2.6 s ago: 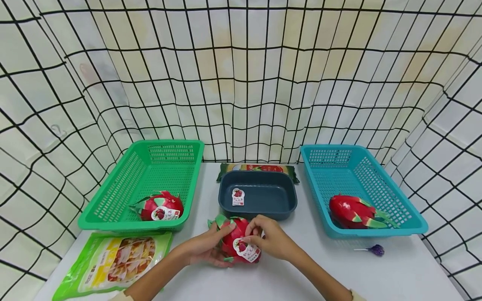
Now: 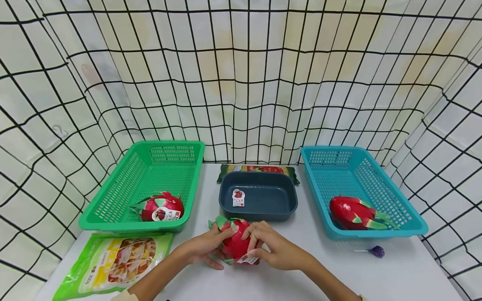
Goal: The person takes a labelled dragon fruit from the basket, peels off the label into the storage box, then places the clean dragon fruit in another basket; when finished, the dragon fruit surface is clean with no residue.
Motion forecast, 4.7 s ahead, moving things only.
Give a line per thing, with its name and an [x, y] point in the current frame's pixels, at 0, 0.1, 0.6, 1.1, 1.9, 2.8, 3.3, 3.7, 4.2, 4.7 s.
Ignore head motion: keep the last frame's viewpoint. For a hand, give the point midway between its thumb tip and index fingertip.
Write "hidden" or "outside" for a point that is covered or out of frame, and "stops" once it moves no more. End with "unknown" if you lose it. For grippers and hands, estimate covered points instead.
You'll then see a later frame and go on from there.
white fruit label sticker: [249, 257] [249, 258] [255, 249] [260, 195] [255, 195] stops
right hand: [240, 252] [242, 255] [245, 235] [253, 189] [249, 191] [249, 197] [252, 194] [252, 193] [251, 194] [250, 190]

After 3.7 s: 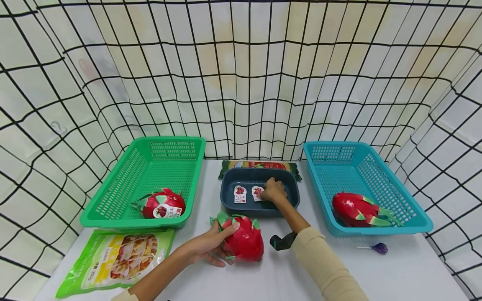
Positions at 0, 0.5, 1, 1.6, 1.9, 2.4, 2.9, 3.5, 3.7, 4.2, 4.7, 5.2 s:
red dragon fruit: [242, 238] [243, 239] [242, 240] [236, 244] [232, 250] [241, 252] [265, 220] [303, 191] [318, 178] [343, 171] [342, 171] [338, 173]
left hand: [223, 226] [225, 228] [225, 229] [215, 234] [212, 238] [219, 236] [244, 207] [284, 179] [300, 169] [324, 163] stops
right hand: [253, 190] [253, 191] [252, 186] [272, 171] [318, 157] [390, 178] [395, 189] stops

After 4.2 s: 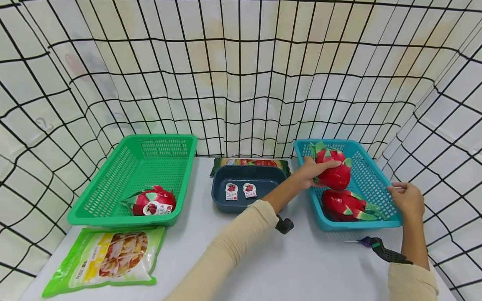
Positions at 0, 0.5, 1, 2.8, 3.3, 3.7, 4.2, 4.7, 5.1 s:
red dragon fruit: [331, 168] [331, 168] [327, 169] [350, 179] stops
left hand: [314, 160] [316, 162] [315, 163] [333, 180] unknown
right hand: [382, 186] [382, 185] [383, 186] [382, 184] [382, 185] [383, 185] [384, 186] [398, 185] [388, 174]

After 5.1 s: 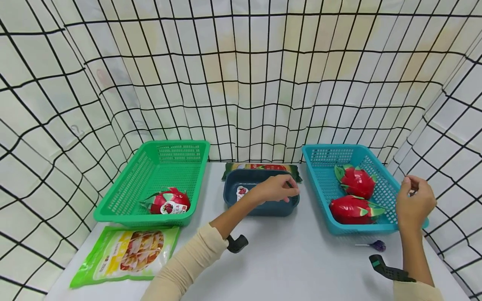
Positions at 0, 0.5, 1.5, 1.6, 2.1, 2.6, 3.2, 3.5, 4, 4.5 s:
left hand: [288, 190] [237, 170] [149, 168] [147, 172] [151, 187] [155, 184] [159, 186] [161, 186] [162, 190] [168, 188]
right hand: [397, 176] [332, 166] [203, 203] [197, 203] [185, 199] stops

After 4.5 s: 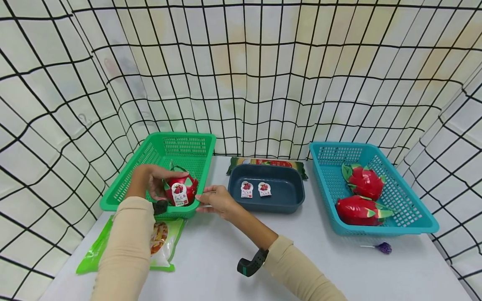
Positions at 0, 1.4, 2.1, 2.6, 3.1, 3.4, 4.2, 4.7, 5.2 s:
red dragon fruit: [181, 189] [183, 181] [182, 163] [196, 159] [225, 193] [239, 222] [247, 234] [249, 230] [249, 230]
white fruit label sticker: [179, 194] [179, 182] [176, 165] [188, 166] [217, 206] [235, 238] [257, 244] [261, 237] [260, 238]
left hand: [173, 182] [174, 170] [172, 151] [183, 144] [205, 177] [220, 203] [232, 220] stops
right hand: [189, 193] [189, 194] [192, 191] [222, 184] [249, 182] [255, 190] [249, 221] [249, 224] [249, 225]

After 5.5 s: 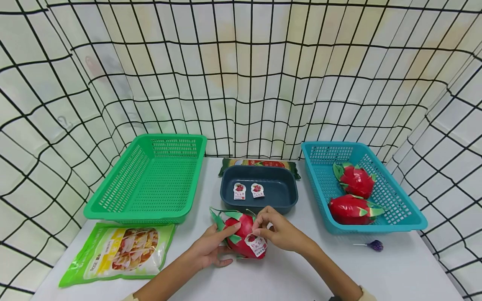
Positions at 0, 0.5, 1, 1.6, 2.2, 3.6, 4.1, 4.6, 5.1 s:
white fruit label sticker: [256, 244] [256, 247] [258, 248] [262, 221] [275, 187] [273, 191] stops
right hand: [243, 231] [244, 234] [249, 236] [252, 208] [267, 179] [265, 188] [270, 183] [258, 178] [290, 158]

